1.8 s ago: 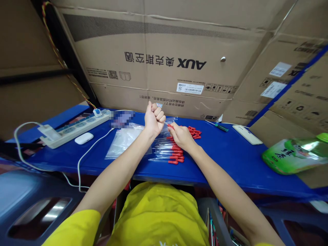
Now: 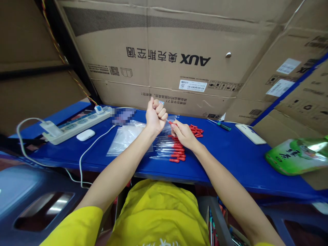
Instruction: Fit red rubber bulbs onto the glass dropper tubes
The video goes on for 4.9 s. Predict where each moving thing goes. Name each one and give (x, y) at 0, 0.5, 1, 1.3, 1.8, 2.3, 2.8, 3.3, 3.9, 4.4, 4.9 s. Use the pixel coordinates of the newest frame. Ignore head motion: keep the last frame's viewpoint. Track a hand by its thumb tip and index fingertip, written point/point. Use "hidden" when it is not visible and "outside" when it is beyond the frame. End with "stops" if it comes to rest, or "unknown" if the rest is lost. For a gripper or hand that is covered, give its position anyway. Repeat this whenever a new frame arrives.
left hand: (153, 96)/(154, 109) (153, 96)/(154, 109) (156, 97)/(155, 109) (153, 95)/(153, 109) (153, 98)/(154, 110) (156, 97)/(157, 110) (157, 98)/(158, 112) (156, 102)/(157, 115) (157, 103)/(156, 114) stops
right hand: (172, 125)/(173, 133) (171, 126)/(173, 132) (171, 125)/(172, 133) (168, 127)/(169, 127) (170, 126)/(168, 125) (170, 126)/(171, 130) (170, 125)/(171, 130) (172, 124)/(173, 125) (172, 126)/(172, 130) stops

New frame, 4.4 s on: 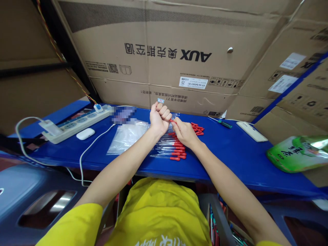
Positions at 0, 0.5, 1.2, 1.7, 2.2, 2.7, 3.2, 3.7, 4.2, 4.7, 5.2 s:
left hand: (158, 101)/(157, 112) (159, 102)/(157, 113) (161, 103)/(161, 114) (148, 96)/(149, 104) unknown
right hand: (172, 124)/(173, 129) (172, 124)/(173, 128) (174, 121)/(175, 121) (176, 132)/(176, 132) (175, 132)/(176, 136) (176, 135)/(173, 133) (183, 135)/(181, 135) (183, 133)/(182, 134) (183, 132)/(182, 133) (178, 133)/(179, 135) (180, 134)/(179, 137)

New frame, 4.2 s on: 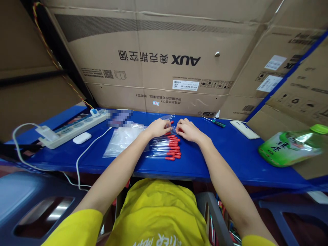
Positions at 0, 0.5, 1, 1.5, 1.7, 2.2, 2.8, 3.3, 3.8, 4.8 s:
red rubber bulb: hidden hidden hidden hidden hidden hidden hidden hidden (181, 126) (178, 120)
left hand: (171, 129)/(171, 129) (169, 130)/(171, 131) (171, 129)/(171, 131) (171, 129)/(171, 131) (171, 129)/(172, 131) (169, 133)/(171, 133) (168, 133)/(170, 131) (173, 128)/(173, 128) (169, 116)/(172, 116) (170, 124)/(166, 128)
right hand: (178, 132)/(178, 134) (173, 134)/(174, 136) (175, 135)/(174, 137) (178, 135)/(176, 135) (177, 135)/(176, 135) (174, 133)/(176, 132) (175, 133)/(175, 134) (177, 124)/(176, 125) (180, 131)/(179, 127) (179, 122)/(179, 120)

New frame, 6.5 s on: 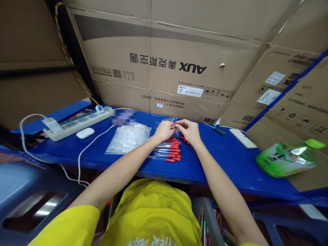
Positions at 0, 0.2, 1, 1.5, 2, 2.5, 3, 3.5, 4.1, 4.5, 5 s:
right hand: (175, 125)/(175, 124) (175, 125)/(175, 125) (175, 126)/(175, 125) (175, 126)/(175, 125) (175, 125)/(175, 124) (175, 127)/(175, 127) (178, 125)/(177, 124) (179, 124)/(179, 123) (179, 125)/(178, 125) (176, 127)/(175, 128) (181, 122)/(181, 122)

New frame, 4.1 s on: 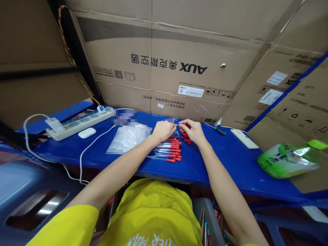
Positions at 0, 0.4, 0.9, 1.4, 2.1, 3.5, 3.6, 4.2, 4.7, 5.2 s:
left hand: (176, 125)/(171, 129) (178, 128)/(172, 130) (176, 124)/(171, 127) (178, 126)/(177, 128) stops
right hand: (179, 125)/(178, 125) (176, 127)/(176, 129) (182, 122)/(181, 122) (183, 122)/(183, 121) (183, 123)/(183, 123) (184, 122)/(184, 121) stops

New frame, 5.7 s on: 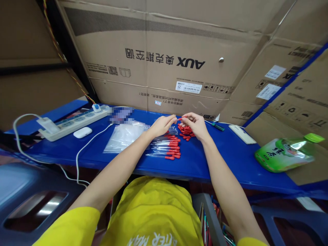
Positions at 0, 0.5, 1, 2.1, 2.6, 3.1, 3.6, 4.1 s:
red rubber bulb: (180, 119) (181, 120) (180, 121) (181, 119) (181, 120) (180, 120) (172, 123) (172, 123)
glass dropper tube: (176, 120) (177, 121) (176, 121) (177, 120) (176, 122) (173, 122) (168, 124) (167, 124)
left hand: (177, 120)/(176, 125) (178, 121)/(176, 126) (178, 121)/(175, 127) (177, 121)/(176, 126) (178, 122)/(176, 127) (172, 118)/(171, 122) (166, 133)/(168, 132) (170, 123)/(171, 123)
right hand: (182, 119)/(182, 119) (182, 119)/(182, 119) (181, 120)/(182, 120) (183, 119)/(184, 119) (182, 119)/(183, 120) (182, 119)/(183, 119) (174, 134)/(174, 132) (173, 130)/(173, 132)

